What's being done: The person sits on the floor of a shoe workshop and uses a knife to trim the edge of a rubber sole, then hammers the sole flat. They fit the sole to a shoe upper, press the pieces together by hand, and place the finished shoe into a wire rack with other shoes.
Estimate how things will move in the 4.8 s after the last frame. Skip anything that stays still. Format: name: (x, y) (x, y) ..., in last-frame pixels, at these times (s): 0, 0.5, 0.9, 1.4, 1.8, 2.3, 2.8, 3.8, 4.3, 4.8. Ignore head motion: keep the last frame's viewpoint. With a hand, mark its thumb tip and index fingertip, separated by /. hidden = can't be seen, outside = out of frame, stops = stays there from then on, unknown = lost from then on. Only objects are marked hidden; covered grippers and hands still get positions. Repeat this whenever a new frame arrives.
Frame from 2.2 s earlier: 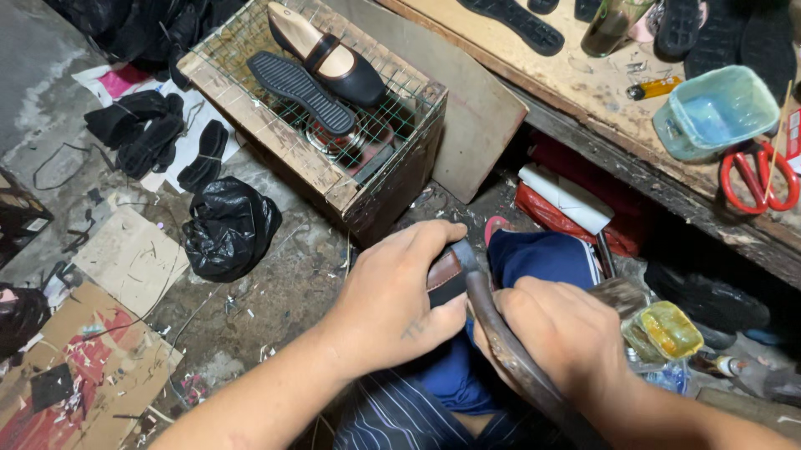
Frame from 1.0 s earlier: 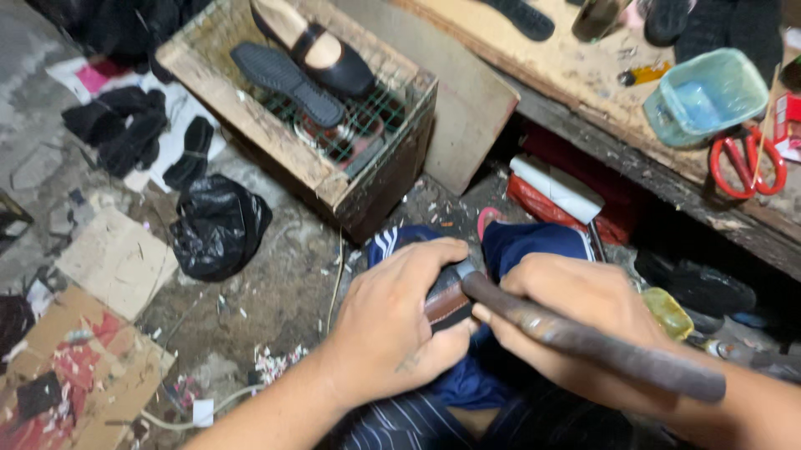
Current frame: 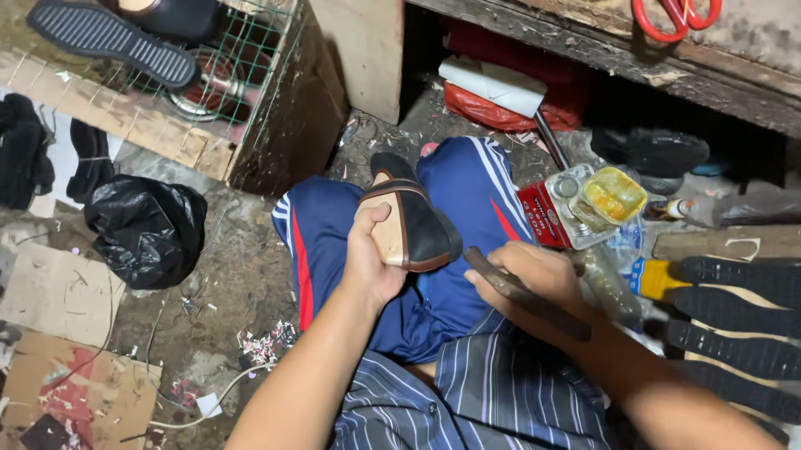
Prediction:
black strap shoe with brown trim on a wooden last: (411, 219) (394, 210) (398, 215) (402, 215) (344, 259) (314, 256) (309, 249) (322, 281) (341, 318) (355, 312)
cobbler's hammer with wooden handle: (528, 295) (497, 303) (501, 301) (500, 287) (471, 345) (442, 307) (423, 273) (426, 293) (431, 266) (435, 287)
left hand: (385, 209)/(405, 191) (380, 210)/(399, 195) (385, 224)/(405, 207) (390, 238)/(412, 219) (327, 284)/(356, 257) (301, 286)/(327, 252) (299, 276)/(324, 248) (321, 333)/(323, 275) (289, 241)/(280, 235) (283, 220)/(289, 222)
right hand: (473, 277)/(492, 272) (445, 274)/(470, 277) (447, 282)/(475, 286) (455, 295)/(482, 294) (423, 350)/(442, 342) (388, 330)/(408, 319) (369, 307)/(374, 298) (395, 333)/(397, 288) (408, 296)/(408, 288) (391, 301)/(403, 284)

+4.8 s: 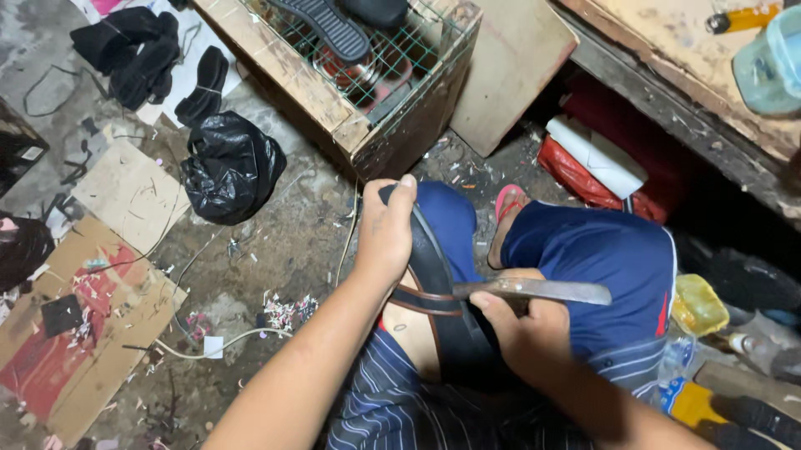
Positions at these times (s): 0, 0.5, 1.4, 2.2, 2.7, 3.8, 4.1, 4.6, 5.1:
black strap shoe with brown trim on a wooden last: (433, 290) (439, 289) (457, 291) (441, 307) (444, 306) (437, 302) (445, 305) (481, 320) (507, 335)
cobbler's hammer with wooden handle: (528, 292) (533, 229) (540, 181) (576, 342) (517, 302) (536, 347) (510, 297) (555, 315) (599, 303)
left hand: (407, 177)/(403, 184) (412, 165)/(429, 188) (435, 168)/(462, 200) (389, 174)/(406, 205) (400, 191)/(410, 205) (400, 191)/(405, 208) (419, 192)/(426, 206) (468, 196)/(487, 225) (491, 207)/(521, 232)
right hand: (479, 291)/(493, 279) (488, 244)/(496, 240) (492, 201)/(502, 201) (559, 356)/(561, 297) (491, 305)/(483, 283) (498, 339)/(495, 318) (481, 290)/(478, 271) (521, 308)/(525, 290) (553, 295)/(563, 265)

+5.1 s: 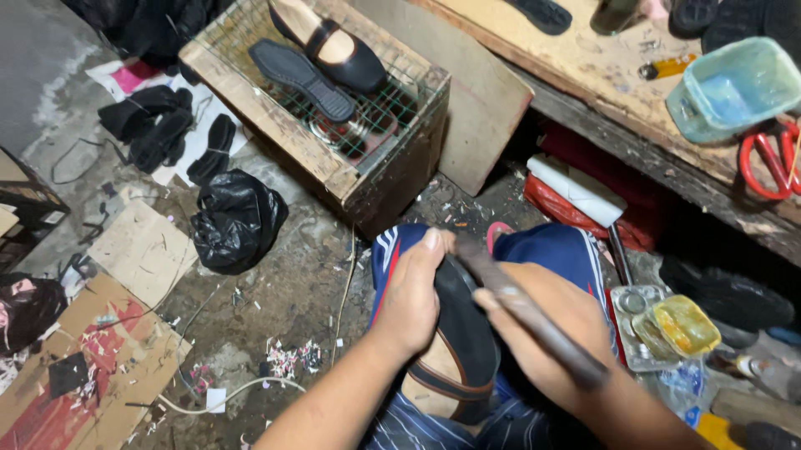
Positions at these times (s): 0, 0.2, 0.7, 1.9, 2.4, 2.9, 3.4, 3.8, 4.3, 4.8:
black strap shoe with brown trim on a wooden last: (457, 344) (461, 331) (466, 289) (507, 308) (468, 307) (465, 287) (460, 286) (458, 286) (445, 300) (413, 283)
cobbler's hammer with wooden handle: (528, 310) (576, 307) (575, 371) (639, 399) (601, 368) (555, 325) (544, 313) (550, 321) (589, 351) (576, 329)
left hand: (433, 237)/(465, 257) (493, 320)/(456, 260) (495, 320)/(485, 252) (523, 350)/(521, 287) (429, 251)/(408, 253) (446, 234)/(409, 238) (442, 235)/(407, 238) (440, 234)/(406, 240) (401, 232)/(384, 239) (361, 222)/(357, 221)
right hand: (492, 307)/(498, 281) (542, 311)/(545, 280) (550, 385)/(570, 361) (589, 388)/(609, 386) (551, 359)/(572, 359) (519, 316)/(544, 319) (505, 315)/(529, 315) (516, 324)/(545, 323) (570, 355)/(569, 331) (543, 346)/(537, 332)

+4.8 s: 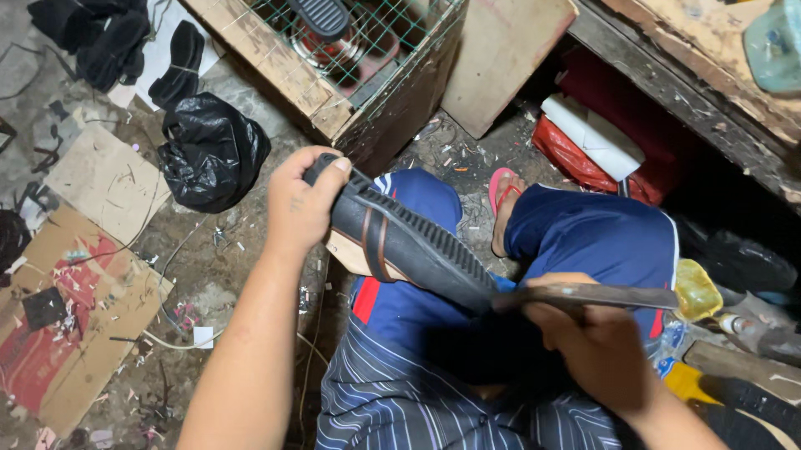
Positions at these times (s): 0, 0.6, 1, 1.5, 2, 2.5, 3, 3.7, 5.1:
black strap shoe with brown trim on a wooden last: (400, 240) (395, 241) (398, 242) (430, 276) (438, 288) (423, 284) (429, 286) (422, 274) (439, 272)
cobbler's hammer with wooden handle: (576, 299) (525, 268) (492, 223) (518, 228) (493, 260) (548, 270) (559, 306) (487, 287) (523, 211)
left hand: (343, 167)/(339, 166) (367, 168)/(348, 158) (378, 171)/(357, 156) (434, 199)/(398, 186) (441, 212)/(415, 201) (423, 189)/(413, 200) (434, 195)/(417, 195) (422, 179)/(419, 198) (452, 183)/(441, 182)
right hand: (538, 315)/(532, 299) (478, 278)/(488, 267) (450, 245)/(455, 242) (483, 240)/(477, 197) (451, 249)/(464, 217) (534, 301)/(566, 286) (521, 304)/(524, 267) (462, 292)/(459, 272) (483, 236)/(495, 229)

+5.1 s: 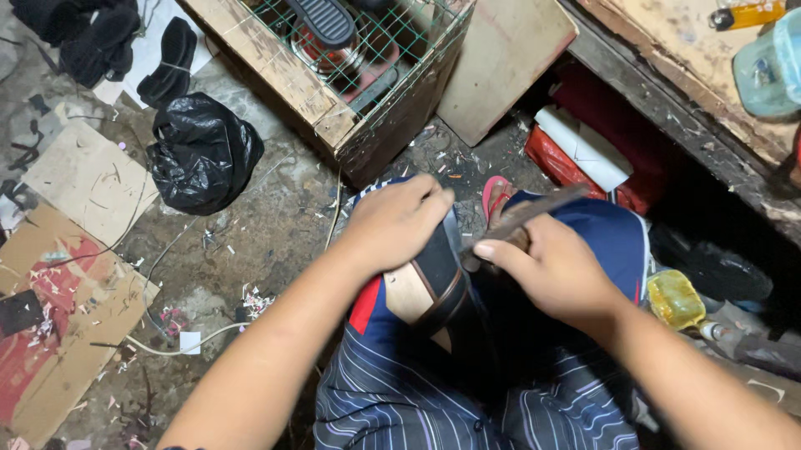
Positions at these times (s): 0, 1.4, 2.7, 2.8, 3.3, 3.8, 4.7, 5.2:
black strap shoe with brown trim on a wooden last: (438, 285) (429, 281) (413, 252) (409, 244) (432, 248) (453, 286) (349, 225) (513, 235)
cobbler's hammer with wooden handle: (519, 229) (524, 257) (524, 230) (554, 257) (590, 321) (646, 359) (566, 293) (560, 319)
left hand: (453, 200)/(440, 197) (425, 228)/(447, 208) (421, 219)/(445, 186) (409, 238)/(433, 182) (443, 281)/(470, 189) (470, 325)/(485, 222) (352, 223)/(321, 150) (443, 273)/(448, 206)
right hand: (481, 252)/(492, 244) (473, 266)/(514, 254) (467, 248)/(493, 233) (477, 264)/(506, 253) (538, 329)/(556, 305) (548, 343)/(605, 331) (555, 311)/(568, 285) (552, 362)/(557, 323)

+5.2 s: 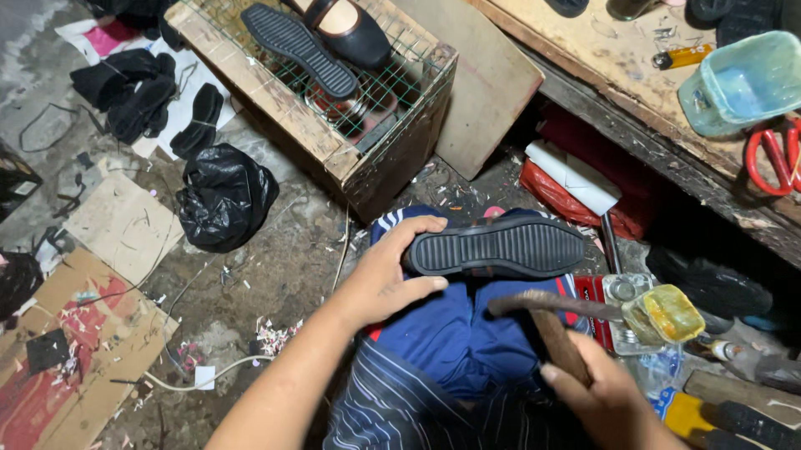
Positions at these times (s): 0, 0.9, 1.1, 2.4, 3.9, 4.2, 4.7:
black strap shoe with brown trim on a wooden last: (496, 249) (502, 249) (498, 247) (495, 229) (474, 211) (437, 214) (437, 217)
cobbler's hammer with wooden handle: (554, 333) (499, 279) (632, 345) (651, 330) hidden hidden hidden
left hand: (438, 285)/(439, 226) (442, 285)/(438, 230) (441, 284)/(437, 227) (468, 268)/(471, 209) (437, 177)/(489, 181) (347, 158)/(451, 149) (415, 196)/(418, 157)
right hand: (549, 373)/(553, 337) (507, 314)/(520, 290) (519, 323)/(536, 290) (617, 382)/(613, 387) (525, 353)/(529, 280) (536, 313)/(514, 229) (527, 303)/(524, 223)

